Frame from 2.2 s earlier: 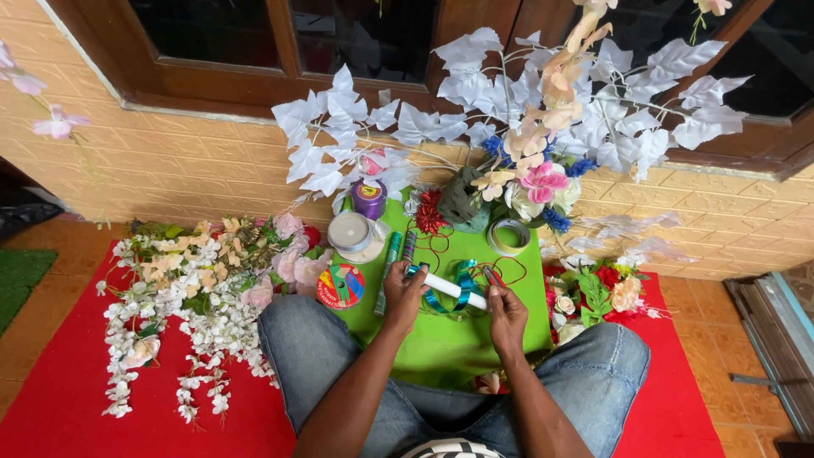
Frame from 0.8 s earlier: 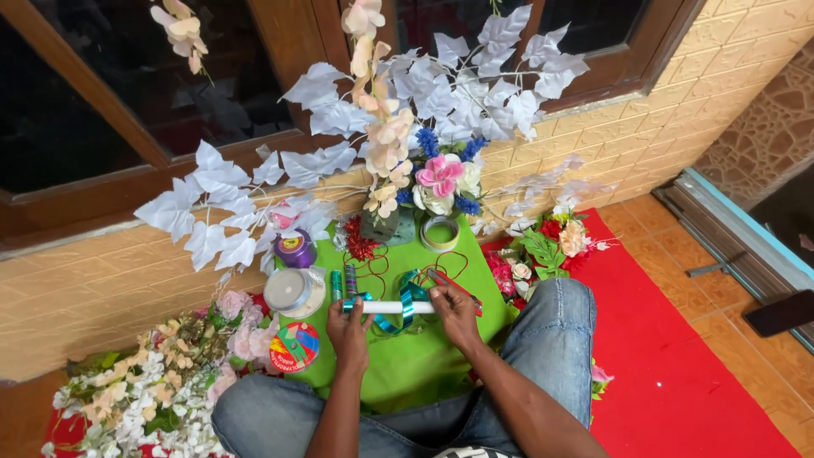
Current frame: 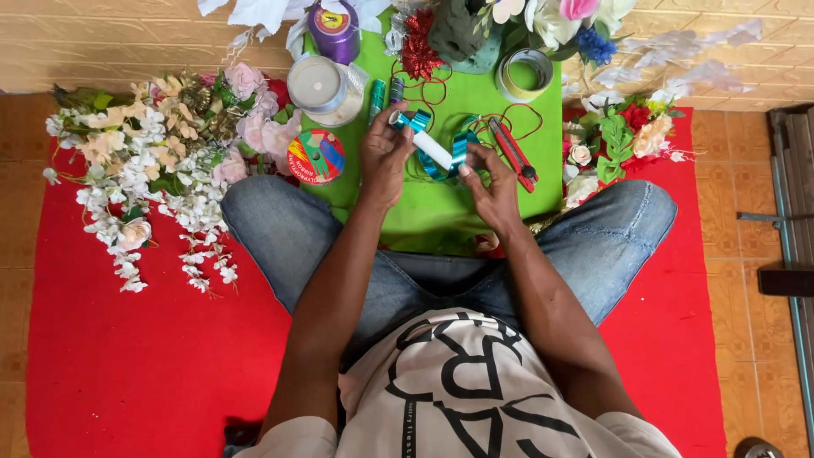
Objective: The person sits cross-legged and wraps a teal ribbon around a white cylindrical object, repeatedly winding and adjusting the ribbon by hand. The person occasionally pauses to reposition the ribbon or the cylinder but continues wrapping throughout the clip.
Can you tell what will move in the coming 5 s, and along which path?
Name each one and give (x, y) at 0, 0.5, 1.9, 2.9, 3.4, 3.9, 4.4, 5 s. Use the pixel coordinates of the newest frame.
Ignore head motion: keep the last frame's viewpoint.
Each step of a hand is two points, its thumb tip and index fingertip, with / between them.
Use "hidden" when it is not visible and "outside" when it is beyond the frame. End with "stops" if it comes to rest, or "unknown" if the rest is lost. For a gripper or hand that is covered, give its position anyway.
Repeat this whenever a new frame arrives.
white cylindrical tube: (435, 150) (435, 154) (438, 147) (443, 147) (429, 138) (421, 137) (436, 139) (446, 158)
shiny teal ribbon: (455, 149) (445, 142) (454, 151) (454, 151) (419, 131) (423, 146) (432, 140) (433, 131)
left hand: (409, 128)/(401, 106) (414, 129)/(401, 110) (412, 128)/(405, 104) (412, 132)/(411, 111) (385, 111)/(379, 96) (401, 118)/(396, 103) (410, 121)/(407, 107) (397, 113)/(397, 96)
right hand: (461, 167)/(466, 145) (449, 180)/(447, 152) (458, 176)/(460, 155) (465, 174)/(469, 156) (457, 161)/(473, 121) (409, 153)/(415, 116) (430, 142)/(434, 127) (435, 134)/(434, 133)

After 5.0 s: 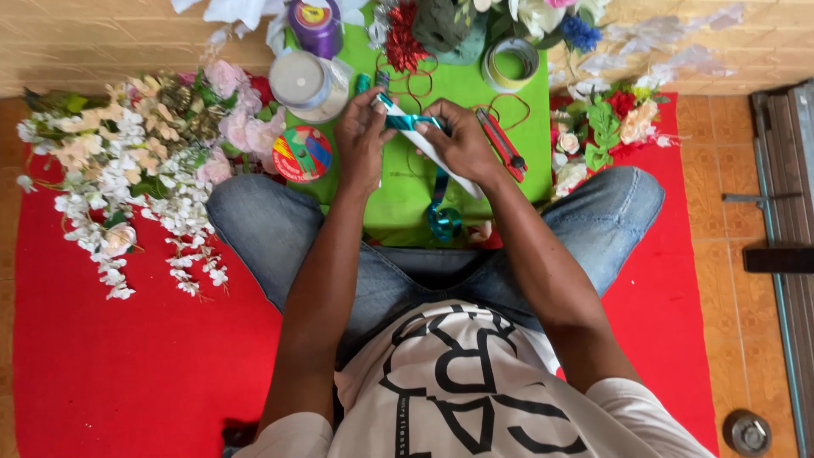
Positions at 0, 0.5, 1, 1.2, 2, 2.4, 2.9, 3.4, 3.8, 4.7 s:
white cylindrical tube: (431, 150) (434, 144) (399, 132) (398, 135) (397, 147) (396, 149) (396, 151) (409, 161) (425, 183) (424, 162)
shiny teal ribbon: (417, 123) (420, 115) (396, 157) (394, 162) (402, 130) (402, 129) (401, 131) (413, 130) (437, 150) (412, 130)
thin gold string: (418, 163) (433, 178) (446, 190) (449, 176) (465, 124) (445, 119) (444, 109) (447, 104) stops
left hand: (380, 106)/(379, 88) (397, 112)/(395, 88) (378, 99)/(376, 87) (377, 99)/(376, 88) (369, 106)/(372, 92) (368, 106)/(371, 95) (370, 109)/(374, 97) (392, 120)/(393, 100) (430, 142)/(430, 129) (402, 127)/(397, 115)
right hand: (419, 126)/(418, 125) (426, 119)/(427, 120) (450, 166)/(451, 169) (441, 187)/(457, 173) (465, 108)/(478, 86) (434, 173)/(458, 156) (481, 106)/(466, 85) (460, 131)/(463, 122) (455, 142)/(446, 129) (424, 178)/(440, 126)

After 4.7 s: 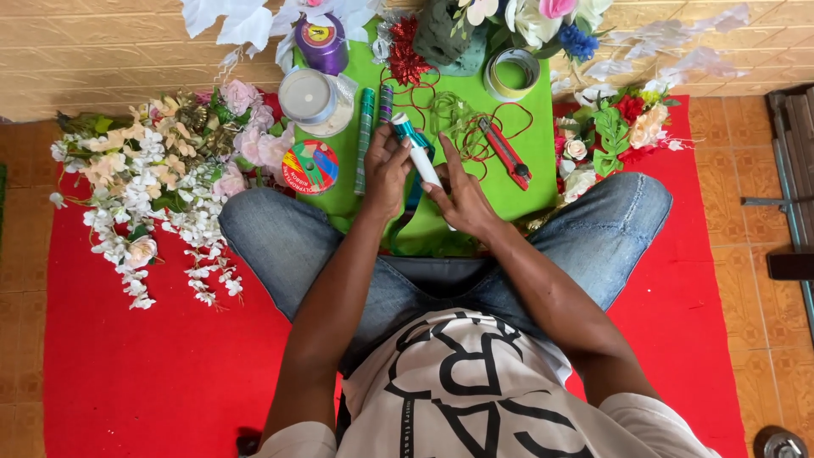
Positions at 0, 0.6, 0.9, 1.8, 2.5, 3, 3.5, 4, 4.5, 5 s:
white cylindrical tube: (427, 170) (426, 178) (425, 176) (426, 177) (426, 176) (427, 176) (428, 179) (431, 187) (435, 191) (444, 192)
shiny teal ribbon: (415, 140) (412, 155) (411, 154) (410, 154) (410, 154) (411, 154) (413, 159) (417, 163) (414, 164) (420, 153)
left hand: (406, 138)/(401, 125) (387, 133)/(402, 120) (384, 133)/(402, 114) (386, 135)/(389, 121) (383, 133)/(388, 120) (385, 133)/(389, 120) (390, 135)/(396, 122) (404, 140)/(407, 131) (410, 140)/(407, 137) (384, 132)/(409, 134)
right hand: (427, 186)/(442, 135) (427, 188)/(433, 142) (427, 189)/(431, 143) (427, 192)/(425, 152) (426, 191)/(425, 153) (427, 191)/(428, 151) (423, 193)/(430, 146) (423, 198)/(423, 146) (428, 202)/(423, 148) (430, 188)/(430, 143)

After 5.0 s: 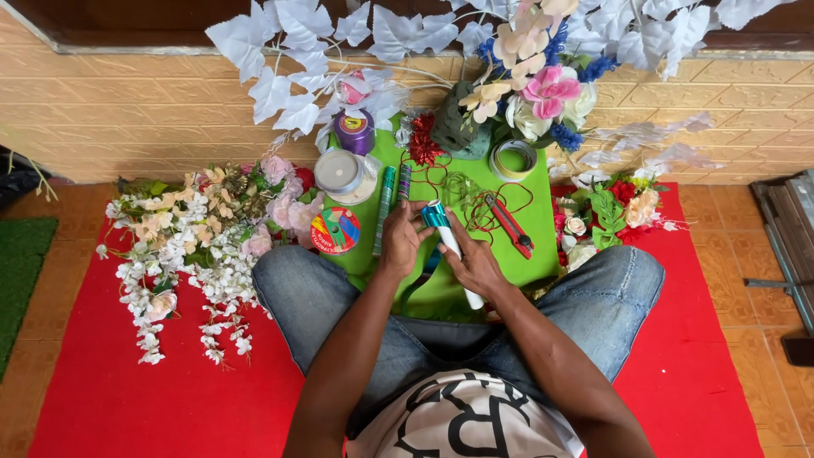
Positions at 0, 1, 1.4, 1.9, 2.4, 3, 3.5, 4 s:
left hand: (405, 200)/(426, 203) (421, 208)/(430, 203) (414, 204)/(432, 199) (425, 214)/(429, 200) (433, 212)/(434, 201) (433, 211)/(433, 202) (428, 209)/(429, 201) (425, 209)/(426, 200)

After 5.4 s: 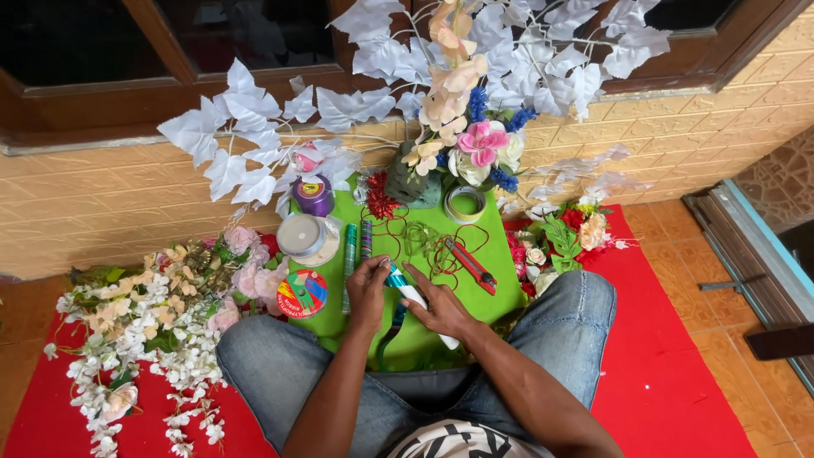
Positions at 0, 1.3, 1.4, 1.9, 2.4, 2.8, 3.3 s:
white cylindrical tube: (420, 303) (420, 300) (420, 301) (411, 290) (405, 288) (411, 302) (394, 315)
shiny teal ribbon: (397, 280) (399, 278) (398, 279) (389, 275) (391, 278) (403, 288) (414, 283)
left hand: (388, 262)/(389, 256) (388, 264)/(386, 256) (387, 265)/(386, 256) (375, 261)/(373, 251) (371, 258)/(370, 245) (398, 265)/(396, 252) (393, 264)/(395, 255)
right hand: (408, 305)/(403, 267) (409, 303)/(407, 265) (410, 304)/(408, 265) (408, 302)/(409, 264) (413, 289)/(420, 255) (402, 296)/(406, 275) (412, 282)/(414, 283)

